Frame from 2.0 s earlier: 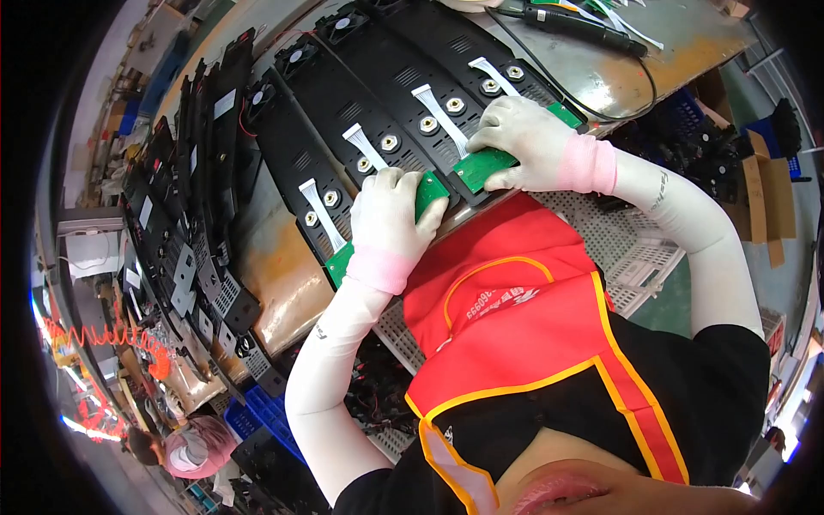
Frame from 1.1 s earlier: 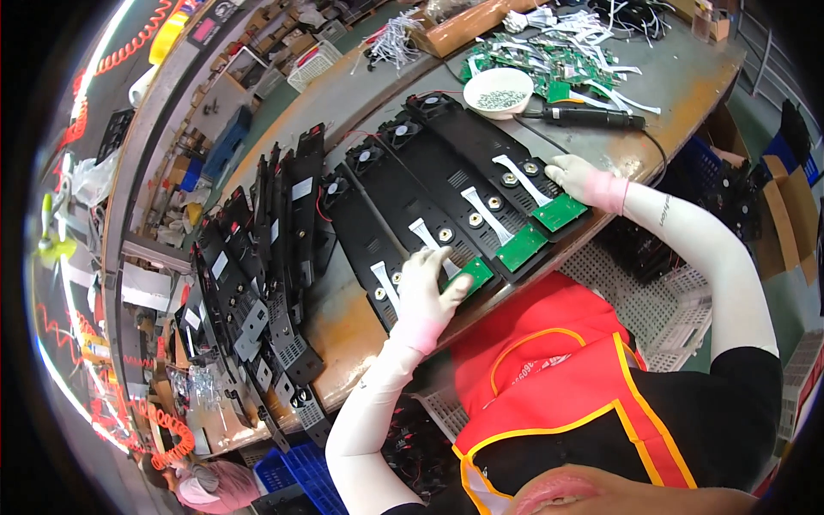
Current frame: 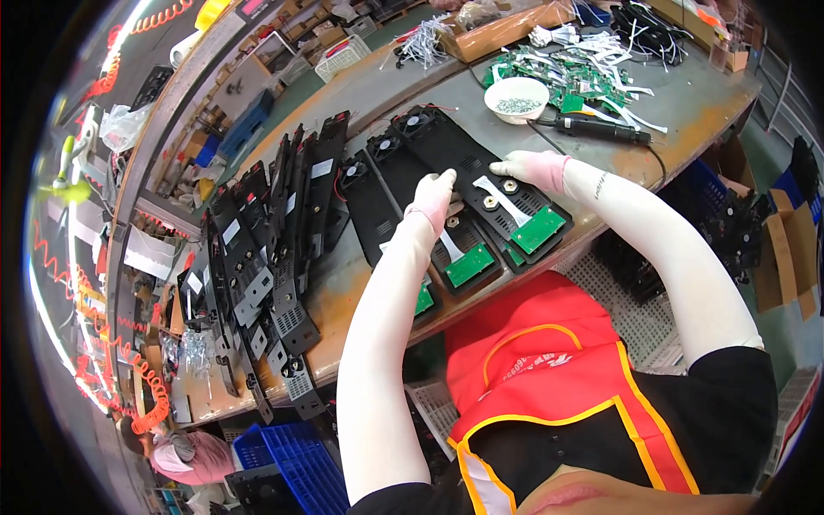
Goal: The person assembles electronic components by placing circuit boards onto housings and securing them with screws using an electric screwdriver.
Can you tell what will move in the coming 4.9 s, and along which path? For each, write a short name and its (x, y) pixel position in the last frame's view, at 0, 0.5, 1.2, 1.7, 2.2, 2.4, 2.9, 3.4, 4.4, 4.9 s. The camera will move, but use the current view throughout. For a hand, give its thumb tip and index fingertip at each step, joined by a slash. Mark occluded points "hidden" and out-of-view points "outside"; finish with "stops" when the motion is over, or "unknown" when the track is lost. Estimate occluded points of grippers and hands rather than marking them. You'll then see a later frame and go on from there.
black housing with green circuit board: (479, 178) (495, 168) (429, 197) (438, 193) (452, 187) (426, 188) (431, 193) (437, 203) (443, 225) (463, 206)
black housing with green circuit board: (497, 242) (498, 220) (436, 260) (433, 249) (449, 249) (435, 252) (436, 240) (437, 262) hidden hidden
black housing with green circuit board: (418, 200) (418, 200) (418, 200) (418, 200) (418, 200) (419, 245) (425, 243) (424, 253) hidden hidden
left hand: (452, 172)/(444, 177) (463, 161)/(458, 169) (411, 189)/(407, 194) (420, 219)/(414, 207) (429, 178)/(431, 192) (404, 174)/(412, 184) (395, 184)/(382, 185) (412, 177)/(399, 190) (412, 159)/(431, 173) (410, 137)/(444, 143)
right hand: (492, 172)/(506, 182) (507, 176)/(515, 183) (442, 195)/(458, 182) (432, 179)/(449, 191) (453, 171)/(462, 179) (423, 169)/(432, 171) (416, 170)/(434, 171) (425, 176)/(429, 185) (440, 194)/(454, 197) (486, 207)/(500, 165)

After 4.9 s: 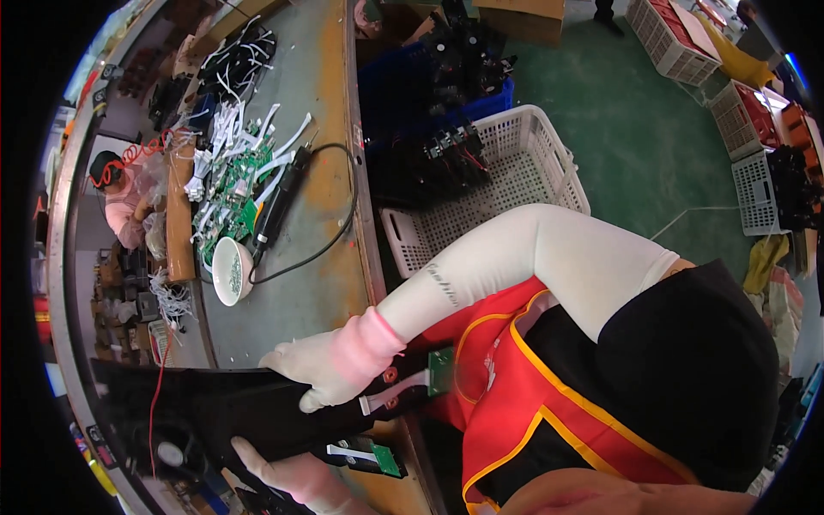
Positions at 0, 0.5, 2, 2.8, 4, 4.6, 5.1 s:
black housing with green circuit board: (303, 406) (384, 207) (508, 220) (529, 201) (484, 133) (492, 132) (491, 132)
left hand: (232, 441)/(243, 402) (341, 248)/(308, 196) (488, 219)/(472, 213) (465, 223)/(453, 226) (471, 218)/(465, 229) (469, 221)/(457, 225) (463, 227)/(451, 230)
right hand: (303, 406)/(271, 366) (314, 267)/(198, 148) (529, 221)/(520, 207) (534, 204)/(527, 198) (466, 111)/(480, 116) (486, 104)/(497, 109) (492, 124)/(498, 117)

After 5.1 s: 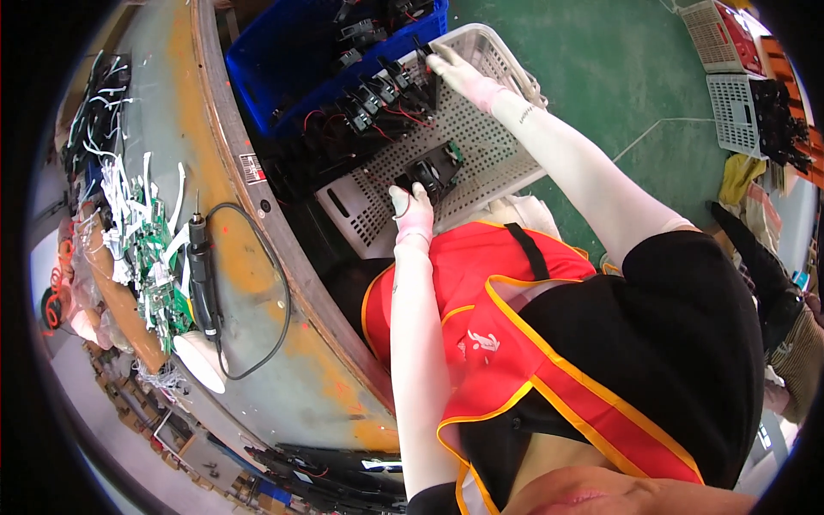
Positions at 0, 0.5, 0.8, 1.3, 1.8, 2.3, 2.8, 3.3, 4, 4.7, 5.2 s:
black housing with green circuit board: (439, 167) (441, 166) (440, 169) (439, 169) (438, 168) (432, 179) (430, 191) (468, 153) (460, 76) (454, 77) (447, 83)
black housing with green circuit board: (427, 174) (430, 172) (429, 174) (428, 175) (427, 174) (425, 182) (423, 194) (453, 153) (447, 74) (441, 76) (436, 80)
left hand: (415, 187)/(400, 192) (417, 180)/(405, 187) (418, 182)/(405, 189) (418, 182)/(405, 188) (417, 182)/(403, 187) (439, 175)/(418, 165) (444, 191)/(422, 184) (439, 176)/(426, 170) (445, 181)/(438, 180) stops
right hand: (427, 59)/(433, 45) (401, 78)/(412, 70) (405, 79)/(415, 70) (410, 67)/(423, 56) (418, 53)/(431, 47) (447, 182)/(395, 168) (435, 188)/(424, 185) (465, 137)/(456, 135) (450, 56)/(434, 54) (430, 44)/(429, 33) (437, 54)/(437, 39)

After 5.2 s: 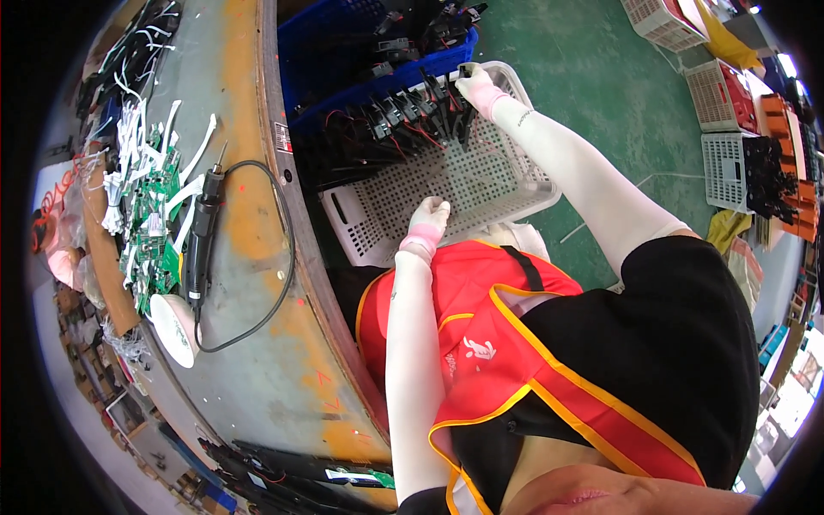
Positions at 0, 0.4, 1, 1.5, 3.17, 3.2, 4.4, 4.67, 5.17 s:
black housing with green circuit board: (438, 100) (438, 100) (438, 100) (438, 100) (442, 83) (431, 90) (435, 88) (431, 91) (433, 94)
black housing with green circuit board: (462, 109) (458, 102) (453, 105) (458, 106) (461, 80) (450, 85) (455, 86) (452, 86) (452, 92)
black housing with green circuit board: (453, 106) (449, 100) (446, 100) (449, 104) (452, 83) (441, 88) (446, 89) (442, 89) (443, 95)
left hand: (445, 202)/(441, 202) (447, 202)/(443, 202) (449, 200)/(445, 201) (447, 201)/(442, 202) (378, 118)/(402, 115) (380, 117)/(404, 114) (383, 119)/(402, 138) (377, 122)/(398, 135) (368, 121)/(392, 138)
right hand: (459, 81)/(460, 67) (453, 73)/(457, 60) (448, 120)/(443, 77) (446, 82)/(449, 63) (459, 82)/(431, 79) (455, 84)/(429, 80) (439, 86)/(427, 81) (454, 91)/(441, 97) (465, 90)/(450, 105)

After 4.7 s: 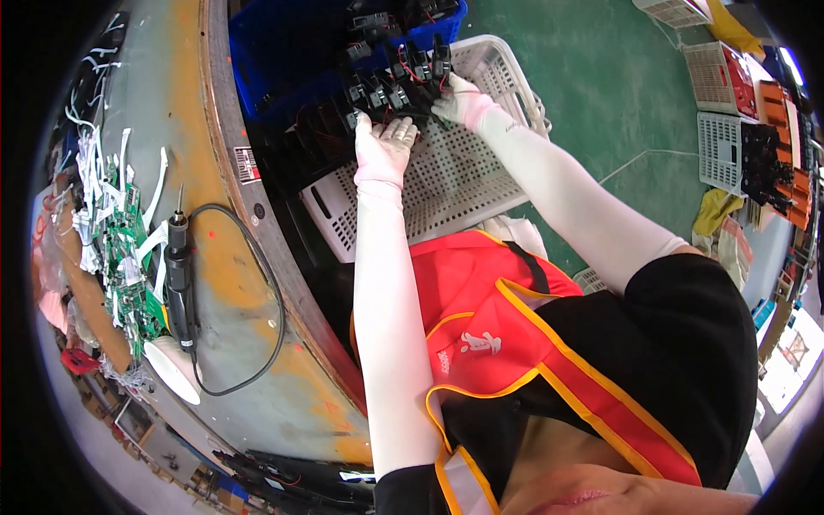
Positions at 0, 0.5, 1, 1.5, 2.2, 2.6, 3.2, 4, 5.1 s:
black housing with green circuit board: (322, 471) (322, 471) (322, 471) (322, 471) (322, 471) (322, 471) (322, 471) (332, 404) (463, 215)
left hand: (358, 112)/(381, 121) (347, 112)/(376, 126) (357, 118)/(385, 132) (389, 213)/(404, 203) outside outside outside (302, 414)/(310, 399) (451, 225)/(459, 195)
right hand: (442, 68)/(427, 75) (455, 68)/(438, 83) (467, 78)/(448, 94) (507, 135)/(497, 143) outside unknown

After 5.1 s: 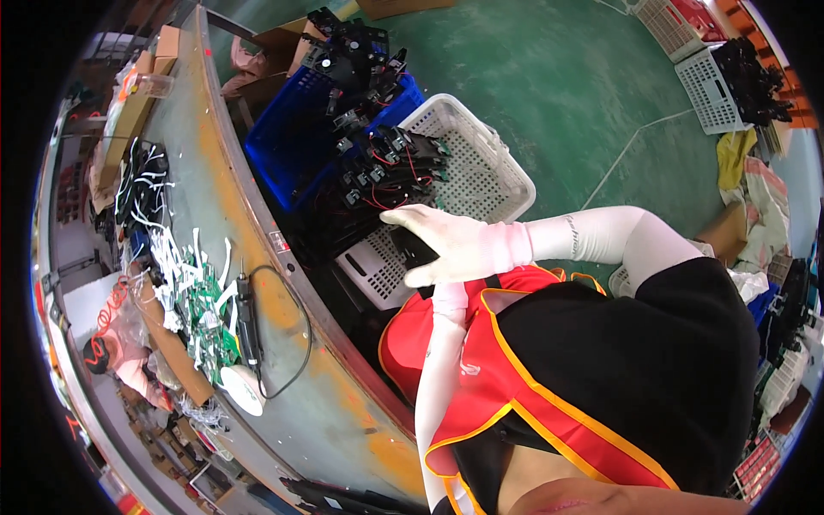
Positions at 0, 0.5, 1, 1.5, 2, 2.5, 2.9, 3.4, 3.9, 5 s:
black housing with green circuit board: (415, 247) (453, 186) (443, 130) (421, 128) (412, 134) (410, 136) hidden hidden hidden hidden
left hand: (429, 258)/(432, 234) (447, 263)/(423, 246) (413, 327)/(401, 316) (415, 328)/(405, 318) (414, 328)/(406, 318) (417, 323)/(404, 314) (421, 311)/(407, 305) (413, 492)/(399, 501) outside outside
right hand: (419, 277)/(391, 212) (449, 187)/(434, 165) (432, 130)/(422, 108) (408, 126)/(407, 106) (401, 130)/(403, 106) (394, 118)/(403, 101) (431, 95)/(431, 95) (336, 414)/(341, 411) (403, 471)/(399, 473) unknown

